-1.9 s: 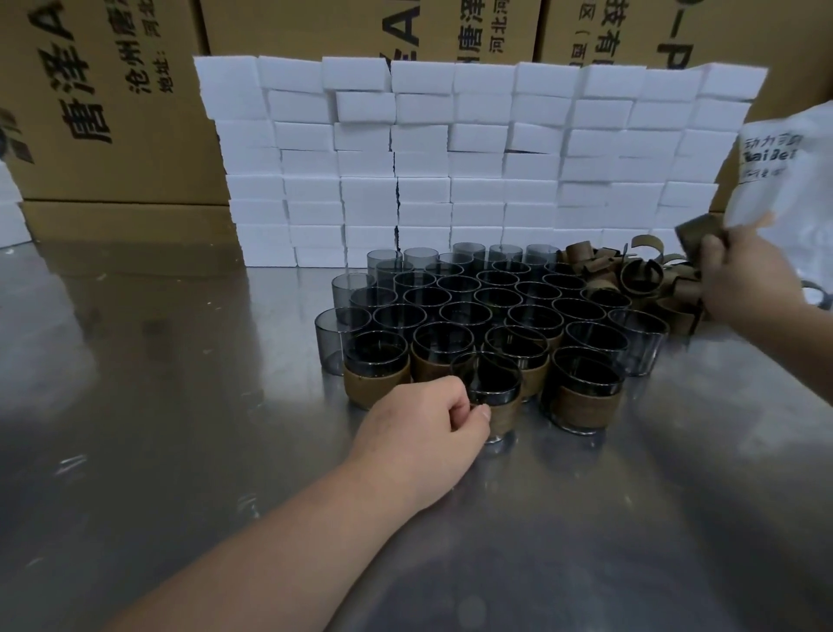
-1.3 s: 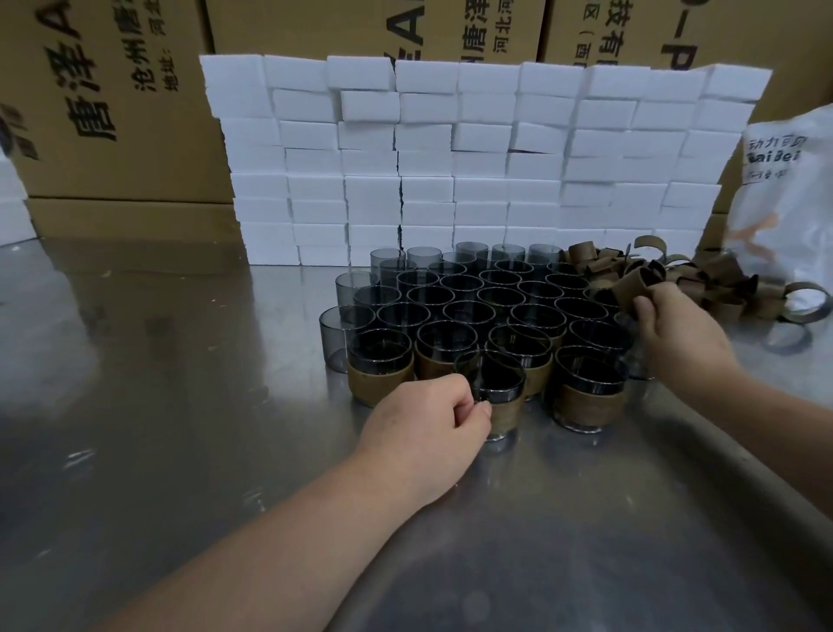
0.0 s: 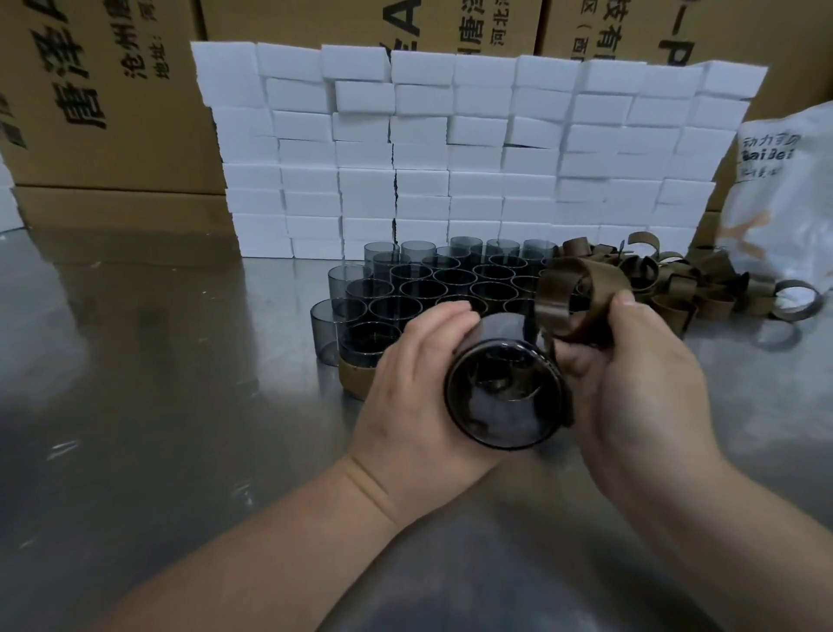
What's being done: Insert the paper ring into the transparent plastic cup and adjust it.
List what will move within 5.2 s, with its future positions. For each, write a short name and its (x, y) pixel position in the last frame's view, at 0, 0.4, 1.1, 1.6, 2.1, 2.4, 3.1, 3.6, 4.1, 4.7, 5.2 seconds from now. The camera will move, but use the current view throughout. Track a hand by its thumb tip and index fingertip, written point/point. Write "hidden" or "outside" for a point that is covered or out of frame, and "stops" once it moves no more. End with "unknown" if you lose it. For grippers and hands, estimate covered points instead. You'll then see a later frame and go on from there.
smoky transparent cup: (505, 382) (444, 332) (476, 330) (500, 328) (497, 328) (493, 333) (483, 349) (479, 353) (478, 355) (482, 357) (473, 365)
brown paper ring: (582, 300) (584, 326) (556, 356) (540, 374) (523, 365) (508, 360) (500, 350) (492, 347) (491, 345) (493, 350) (480, 354)
left hand: (527, 409)/(475, 309) (479, 359)/(396, 285) unknown
right hand: (605, 289)/(574, 309) (581, 323)/(557, 314) unknown

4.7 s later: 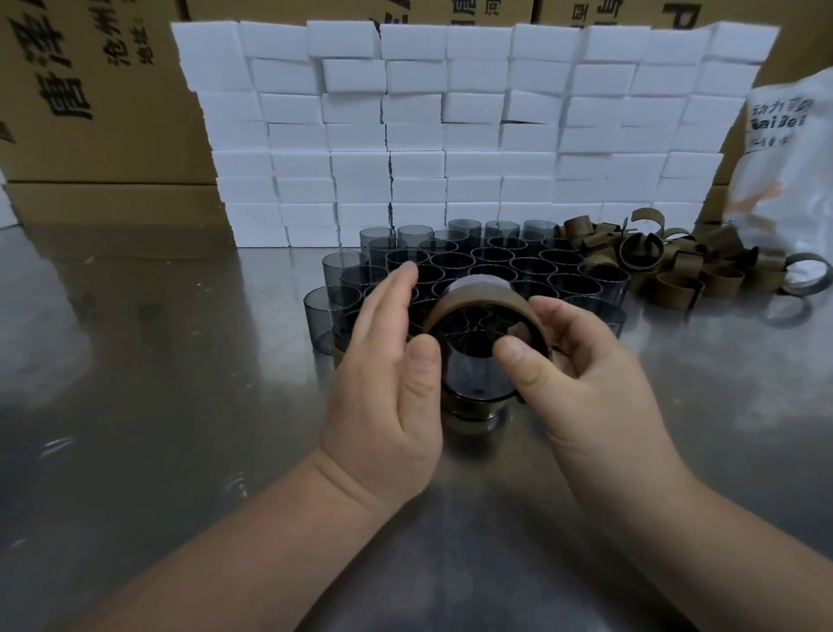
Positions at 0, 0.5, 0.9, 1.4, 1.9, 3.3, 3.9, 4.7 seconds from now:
smoky transparent cup: (482, 341) (471, 350) (471, 352) (472, 355) (475, 356) (483, 401) (484, 412) (499, 432)
brown paper ring: (485, 334) (471, 338) (473, 339) (472, 339) (475, 337) (483, 410) (484, 413) (499, 427)
left hand: (436, 309)/(420, 264) (436, 323)/(457, 291) (432, 308)/(462, 295) (417, 302)/(469, 299) (425, 329)/(459, 300) (481, 374)/(464, 387) (487, 357)/(464, 405) (495, 363)/(475, 414)
right hand: (512, 366)/(513, 289) (519, 360)/(471, 304) (522, 347)/(469, 299) (531, 343)/(465, 305) (505, 350)/(467, 302) (493, 354)/(496, 385) (487, 349)/(500, 401) (526, 323)/(478, 380)

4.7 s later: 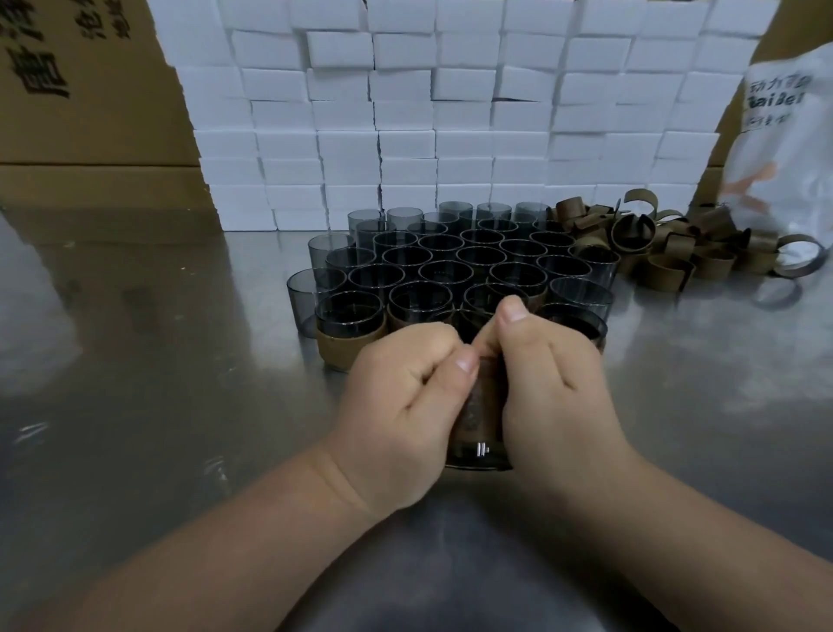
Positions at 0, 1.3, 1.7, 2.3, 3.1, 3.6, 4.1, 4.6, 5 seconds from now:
smoky transparent cup: (476, 412) (463, 430) (454, 421) (449, 421) (422, 395) (450, 342) (453, 343) (453, 344) (433, 338)
brown paper ring: (476, 407) (463, 422) (454, 413) (449, 413) (418, 372) (449, 322) (452, 321) (453, 323) (433, 325)
left hand: (473, 342)/(453, 394) (459, 319)/(466, 402) (440, 314)/(449, 391) (438, 313)/(439, 388) (371, 287)/(399, 369) (429, 303)/(454, 274) (406, 302)/(450, 278) (409, 300)/(448, 276) (393, 307)/(425, 274)
right hand: (504, 299)/(458, 360) (483, 304)/(460, 405) (474, 296)/(453, 397) (465, 285)/(453, 388) (394, 376)/(407, 343) (429, 352)/(441, 277) (446, 343)/(456, 283) (446, 340)/(449, 283) (420, 367)/(442, 257)

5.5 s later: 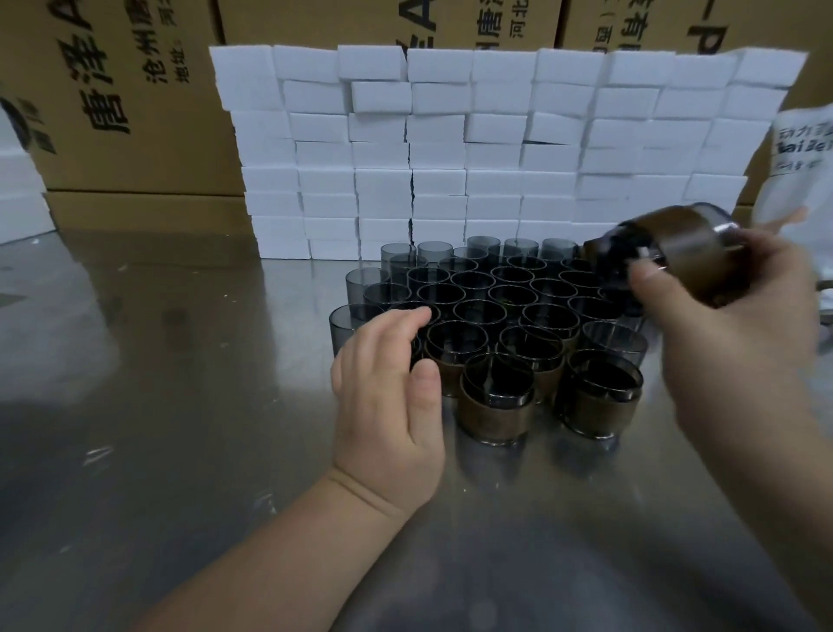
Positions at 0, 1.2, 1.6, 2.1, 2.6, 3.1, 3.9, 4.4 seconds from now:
smoky transparent cup: (674, 258) (640, 347) hidden hidden hidden hidden (642, 346) (642, 346)
brown paper ring: (687, 254) hidden hidden hidden hidden hidden (650, 359) (650, 359)
smoky transparent cup: (610, 347) (610, 347) (598, 348) (643, 308) (591, 319) (600, 277) (488, 342) (482, 335)
left hand: (424, 339)/(429, 306) (535, 420)/(511, 371) (545, 461)/(532, 387) (595, 477)/(565, 402) (603, 482)/(595, 405) (545, 421)/(501, 339) (532, 381)/(454, 319) (524, 377)/(447, 310)
right hand: (634, 262)/(709, 224) (642, 352)/(612, 319) (624, 379)/(593, 364) (657, 338)/(652, 326) (565, 346)/(572, 346) (591, 302)/(611, 300) (677, 271)/(687, 234) (682, 327)/(693, 327)

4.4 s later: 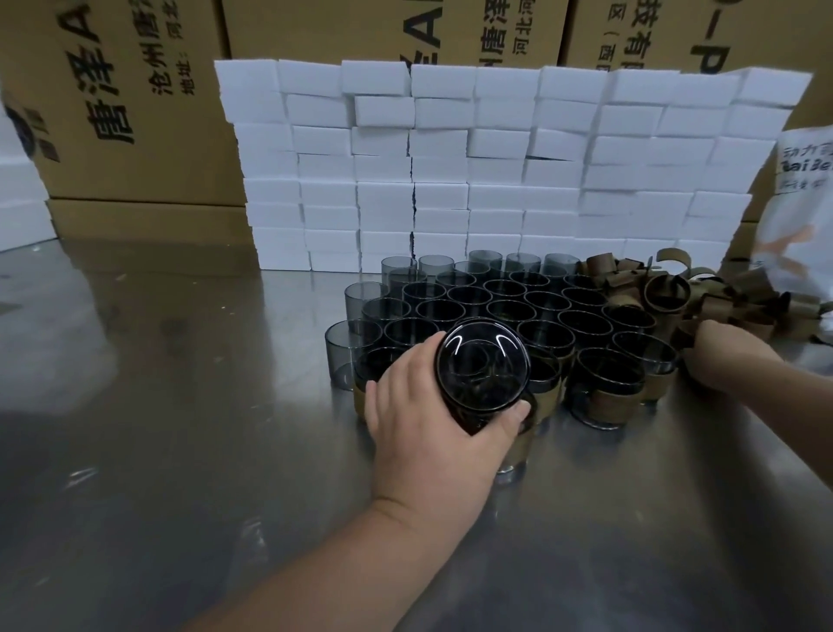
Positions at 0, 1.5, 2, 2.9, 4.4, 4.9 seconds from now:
smoky transparent cup: (483, 371) (544, 389) (530, 379) (518, 385) (514, 393) (506, 396)
brown paper ring: (692, 341) (563, 419) (538, 413) (514, 393) (521, 385) (508, 393)
left hand: (526, 404)/(447, 331) (570, 447)/(494, 335) (509, 395)/(477, 325) (457, 378)/(467, 324) (465, 374)/(470, 333) (445, 381)/(449, 312)
right hand: (689, 347)/(700, 348) (598, 419)/(567, 347) (545, 447)/(581, 336) (517, 468)/(565, 362) (536, 442)/(562, 365) (515, 465)/(567, 345)

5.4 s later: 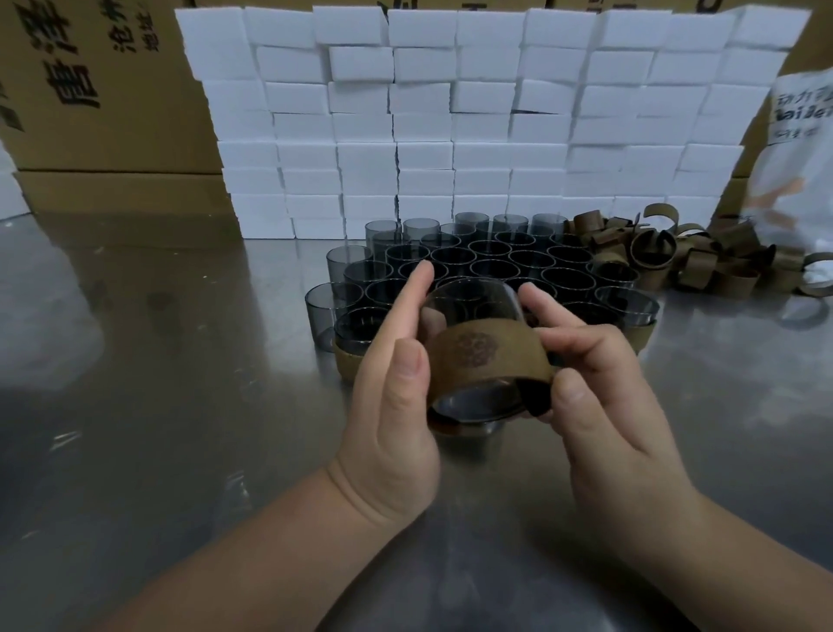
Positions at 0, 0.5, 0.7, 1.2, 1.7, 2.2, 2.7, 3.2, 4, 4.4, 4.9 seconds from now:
smoky transparent cup: (479, 349) (474, 355) (476, 356) (478, 354) (481, 360) (481, 362) (476, 366) (479, 373) (474, 373) (500, 351) (505, 354)
brown paper ring: (487, 364) (481, 368) (483, 366) (485, 362) (487, 357) (486, 357) (479, 357) (478, 362) (475, 365) (501, 342) (506, 341)
left hand: (433, 332)/(449, 261) (414, 330)/(465, 289) (414, 323)/(463, 311) (425, 320)/(456, 318) (428, 318)/(458, 328) (431, 317)/(453, 341) (426, 317)/(443, 350) (429, 318)/(442, 357) (424, 323)/(437, 360) (512, 365)/(460, 263) (512, 355)/(462, 280)
right hand: (570, 379)/(523, 334) (560, 391)/(539, 290) (556, 380)/(535, 289) (553, 374)/(532, 288) (555, 366)/(536, 286) (529, 378)/(535, 292) (531, 376)/(511, 298) (534, 378)/(486, 308) (523, 381)/(491, 302) (519, 390)/(534, 285) (521, 392)/(530, 289)

